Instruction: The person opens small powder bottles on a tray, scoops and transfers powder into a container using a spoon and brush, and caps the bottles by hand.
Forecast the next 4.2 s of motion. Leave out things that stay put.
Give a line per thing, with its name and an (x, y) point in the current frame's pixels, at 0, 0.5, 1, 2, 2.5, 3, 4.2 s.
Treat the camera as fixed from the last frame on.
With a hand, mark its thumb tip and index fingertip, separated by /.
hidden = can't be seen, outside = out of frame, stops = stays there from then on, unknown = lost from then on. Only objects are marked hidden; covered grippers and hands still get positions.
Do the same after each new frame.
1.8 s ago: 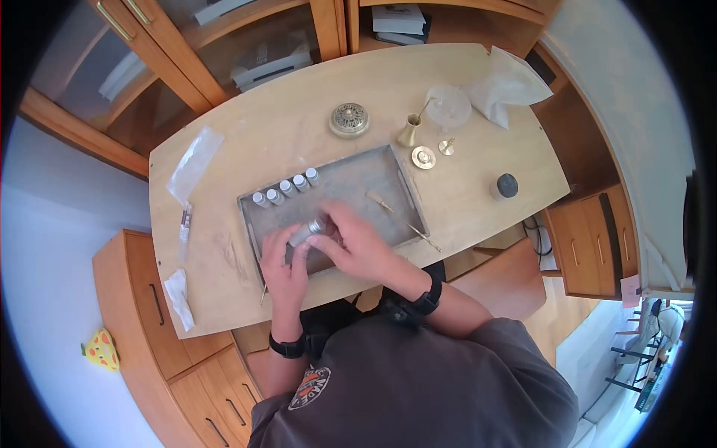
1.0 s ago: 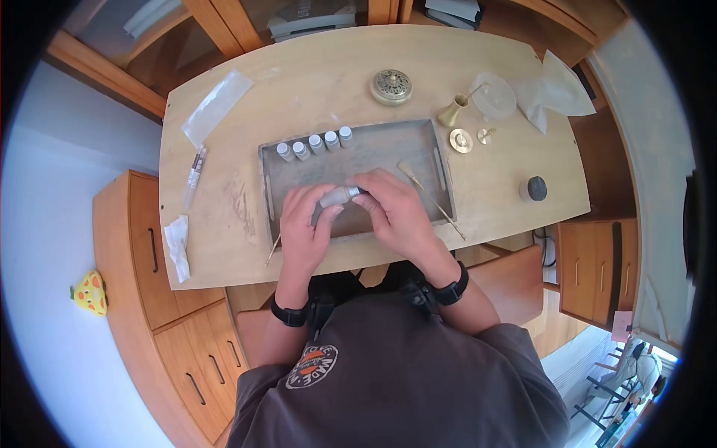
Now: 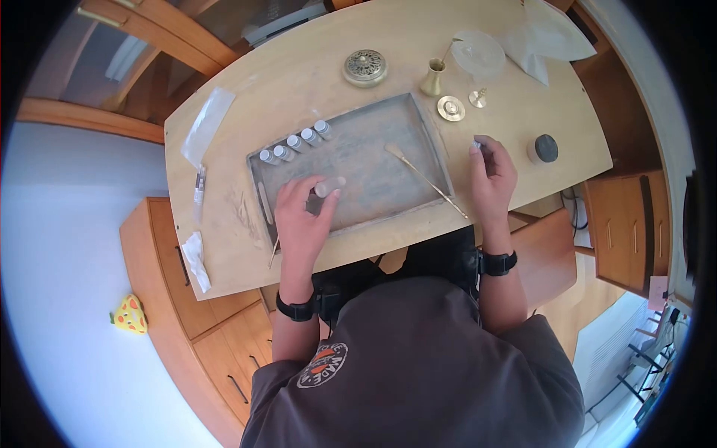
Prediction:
small glass powder bottle: (328, 187) (330, 193) (324, 194) (319, 194) (323, 192) (303, 187) (335, 216)
small silver bottle cap: (475, 147) (477, 148) (477, 149) (476, 149) (476, 148) (479, 149) (357, 212)
left hand: (335, 195)/(324, 180) (337, 197)/(327, 185) (331, 198)/(320, 187) (326, 199)/(316, 190) (331, 196)/(322, 184) (307, 194)/(297, 180) (342, 224)/(335, 205)
right hand: (473, 148)/(475, 140) (473, 150)/(476, 142) (474, 151)/(476, 144) (474, 148)/(476, 142) (473, 150)/(475, 142) (475, 151)/(477, 141) (366, 218)/(357, 201)

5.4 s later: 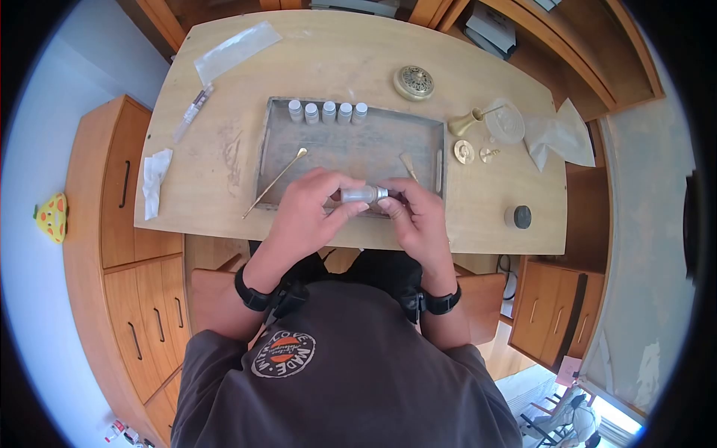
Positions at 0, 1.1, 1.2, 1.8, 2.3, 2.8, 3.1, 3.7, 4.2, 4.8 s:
small glass powder bottle: (358, 195) (350, 186) (348, 188) (267, 115) (276, 109) stops
small glass powder bottle: (296, 112) (296, 112) (296, 112) (296, 112) (296, 112) (296, 112) (296, 109) (339, 177) stops
small silver bottle cap: (382, 194) (368, 186) (365, 188) (259, 108) (273, 105) stops
small silver bottle cap: (295, 105) (295, 105) (295, 105) (295, 105) (295, 105) (295, 105) (294, 103) (348, 175) (367, 179) (362, 178)
left hand: (362, 209)/(358, 188) (343, 192)/(350, 175) (340, 194)/(349, 174) (270, 127)/(267, 108) (277, 122)/(277, 103) (284, 124)/(286, 98) (292, 119)/(293, 98) (339, 187)/(346, 165) (351, 193)/(352, 171) (349, 191)/(346, 170)
right hand: (384, 198)/(382, 188) (363, 197)/(371, 181) (359, 200)/(369, 182) (381, 194)/(384, 190) (382, 196)/(383, 192) (381, 197)/(383, 193) (383, 197)/(385, 193) (363, 198)/(373, 196) (369, 175)/(373, 187) (362, 187)/(366, 174)

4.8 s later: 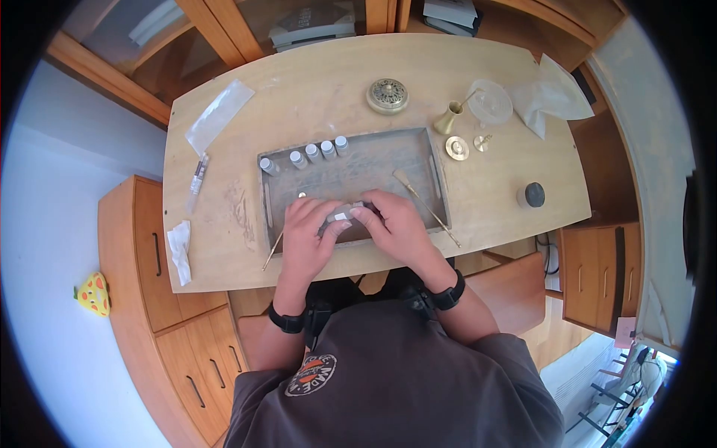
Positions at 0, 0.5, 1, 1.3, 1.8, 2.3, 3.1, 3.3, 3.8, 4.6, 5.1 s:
small glass powder bottle: (339, 215) (342, 207) (344, 211) (344, 208) (334, 209) (333, 215) (325, 215) (323, 209) (346, 217) (353, 226) (354, 234)
small silver bottle cap: (356, 208) (435, 189) (473, 188) (473, 188) (473, 188) (472, 189) (473, 189) (487, 189) (373, 210) (370, 223) (367, 233)
left hand: (347, 224)/(340, 206) (342, 216)/(335, 198) (348, 217)/(340, 205) (348, 216)/(343, 201) (338, 216)/(330, 201) (333, 221)/(329, 206) (327, 219)/(320, 206) (321, 216)/(314, 202) (343, 228)/(335, 210) (353, 232)/(350, 221) (357, 240)/(353, 223)
right hand: (358, 218)/(359, 204) (431, 196)/(433, 178) (469, 190)/(472, 182) (469, 191)/(473, 183) (468, 191)/(472, 184) (468, 190)/(471, 183) (469, 192)/(472, 183) (479, 190)/(482, 181) (378, 219)/(376, 199) (370, 204)/(380, 228) (365, 210)/(378, 241)

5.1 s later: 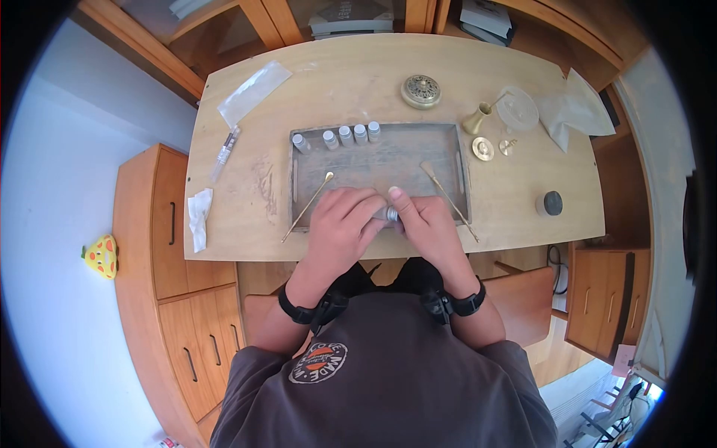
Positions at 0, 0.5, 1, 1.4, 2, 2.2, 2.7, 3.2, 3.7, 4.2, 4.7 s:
small glass powder bottle: (380, 213) (315, 167) (312, 141) stops
small glass powder bottle: (332, 141) (332, 141) (332, 141) (332, 141) (327, 140) (310, 151) (373, 205) (364, 190) (362, 188) (363, 189) (356, 189)
small silver bottle cap: (392, 214) (310, 165) (307, 137) (311, 135) stops
small silver bottle cap: (328, 136) (328, 136) (328, 136) (328, 136) (323, 136) (308, 147) (386, 198) (382, 187) stops
left hand: (381, 220)/(380, 202) (325, 177)/(311, 161) (315, 148)/(309, 134) (315, 149)/(313, 133) (324, 147)/(321, 132) (319, 155)/(310, 141) (379, 210)/(379, 190) (366, 199)/(360, 184) (361, 199)/(355, 183) (356, 195)/(355, 186) (340, 184)/(352, 192)
right hand: (392, 190)/(400, 225) (434, 201)/(440, 198) (520, 191)/(517, 193) (512, 191)/(510, 193) (512, 191)/(509, 193) (520, 194)/(516, 195) (392, 198)/(403, 196) (382, 193)/(386, 185) (383, 191)/(382, 175) (389, 195)/(381, 181) (389, 200)/(379, 191)

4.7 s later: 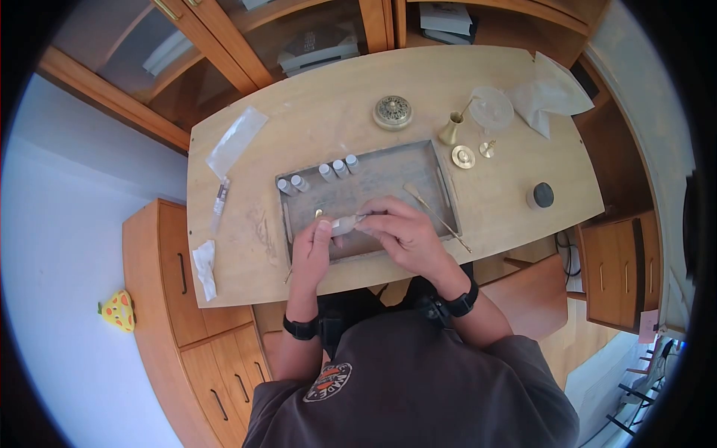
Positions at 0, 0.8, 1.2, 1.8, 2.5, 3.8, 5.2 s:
small glass powder bottle: (342, 225) (350, 214) (355, 203) (348, 209) (342, 212) (340, 216) (344, 222)
small silver bottle cap: (360, 220) (483, 190) (481, 197) (480, 198) (479, 197) (480, 201) (361, 222)
left hand: (326, 222)/(340, 227) (351, 217)/(342, 208) (357, 209)/(347, 195) (347, 207)/(337, 201) (348, 214)/(336, 208) (342, 220)/(334, 212) (328, 218)/(341, 227)
right hand: (374, 230)/(361, 225) (480, 192)/(482, 182) (479, 197)/(481, 191) (479, 198)/(480, 191) (478, 198)/(479, 192) (477, 201)/(477, 191) (371, 225)/(357, 212)

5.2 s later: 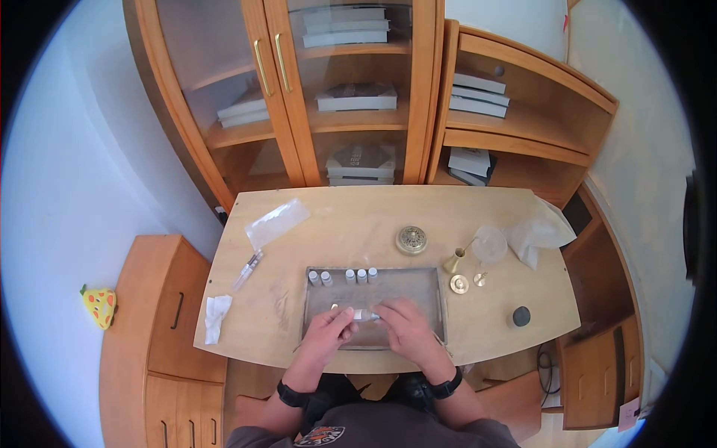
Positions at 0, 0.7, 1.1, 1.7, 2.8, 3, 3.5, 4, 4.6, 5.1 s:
small glass powder bottle: (361, 315) (371, 322) (377, 322) (367, 320) (343, 292) (335, 276) (336, 275) (336, 276) hidden hidden
small glass powder bottle: (351, 277) (351, 277) (351, 277) (351, 277) (351, 277) (351, 277) (351, 277) (369, 301) (361, 287) (342, 287)
small glass powder bottle: (362, 277) (362, 277) (362, 277) (362, 277) (362, 277) (362, 277) (362, 277) (362, 277) (372, 293) (366, 278)
small silver bottle cap: (375, 317) (384, 318) (389, 320) (383, 318) (339, 290) (329, 274) (332, 273) (335, 273) hidden hidden
left hand: (348, 310)/(356, 319) (367, 329)/(364, 313) (364, 328)/(369, 318) (361, 326)/(359, 311) (346, 301)/(345, 286) (336, 282)/(335, 269) (335, 283)/(336, 272) (357, 301)/(365, 298) (352, 291)/(358, 282) (339, 296)/(338, 283)
right hand: (382, 321)/(375, 309) (387, 303)/(387, 325) (387, 300)/(397, 330) (380, 315)/(380, 320) (401, 320)/(404, 310) (452, 314)/(451, 309) (482, 316)/(478, 315) (478, 314)/(475, 313) (380, 304)/(387, 297) (376, 284)/(381, 277)

